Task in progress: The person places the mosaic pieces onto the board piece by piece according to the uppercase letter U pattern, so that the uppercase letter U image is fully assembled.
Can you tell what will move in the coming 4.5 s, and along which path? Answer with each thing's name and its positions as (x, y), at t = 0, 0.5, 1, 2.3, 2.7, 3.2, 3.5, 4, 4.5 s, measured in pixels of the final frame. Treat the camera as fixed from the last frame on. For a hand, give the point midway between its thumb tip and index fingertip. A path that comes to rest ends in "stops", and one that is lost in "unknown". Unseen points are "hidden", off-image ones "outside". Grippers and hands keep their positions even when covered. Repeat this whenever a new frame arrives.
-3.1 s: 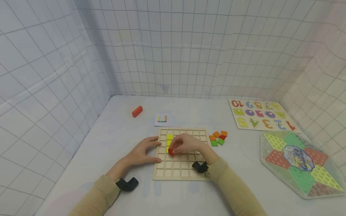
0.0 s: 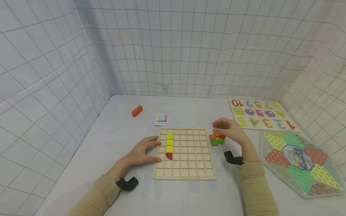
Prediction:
right hand: (207, 127) (211, 131) (214, 134) (216, 140) (216, 141) (217, 141) stops

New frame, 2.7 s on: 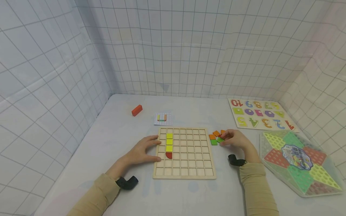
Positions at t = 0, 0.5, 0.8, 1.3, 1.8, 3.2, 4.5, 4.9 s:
green square mosaic piece: (220, 140) (221, 140) (221, 140) (221, 140) (222, 140) (201, 136) (177, 154) (176, 155)
right hand: (215, 141) (217, 141) (217, 141) (218, 141) (218, 140) (197, 137) (172, 155) (172, 156)

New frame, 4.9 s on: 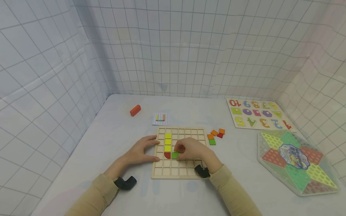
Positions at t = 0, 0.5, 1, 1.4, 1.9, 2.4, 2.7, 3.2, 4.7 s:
right hand: (170, 156) (175, 150) (188, 138) (196, 135) (200, 135) (202, 135) (204, 137) (205, 139) (208, 142)

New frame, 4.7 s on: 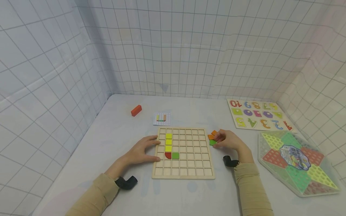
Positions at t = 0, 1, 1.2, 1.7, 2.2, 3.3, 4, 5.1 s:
green square mosaic piece: (212, 142) (213, 138) (211, 137) (201, 139) (188, 147) (183, 155) stops
right hand: (209, 143) (209, 139) (207, 138) (196, 140) (184, 148) (178, 156) (187, 144) (210, 129)

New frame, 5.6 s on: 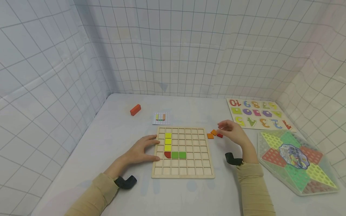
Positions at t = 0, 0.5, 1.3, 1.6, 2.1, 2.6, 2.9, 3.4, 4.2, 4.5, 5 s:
red quarter-circle mosaic piece: (220, 136) (220, 136) (220, 134) (219, 134) (220, 134) (222, 135) (222, 135) (221, 136) (216, 134) (211, 133) (200, 139)
right hand: (212, 128) (213, 130) (213, 133) (213, 134) (213, 134) (215, 135) (216, 136) (215, 137) (211, 134) (207, 132) (195, 137)

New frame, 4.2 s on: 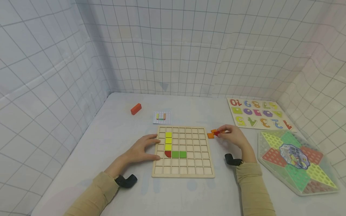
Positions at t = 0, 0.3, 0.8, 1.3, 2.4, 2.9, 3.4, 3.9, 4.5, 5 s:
red quarter-circle mosaic piece: (217, 133) (211, 133) (200, 138) (192, 148) (190, 154) stops
right hand: (212, 133) (207, 132) (196, 137) (187, 146) (185, 150) (193, 135) (205, 124) (207, 127) (206, 131) (205, 135)

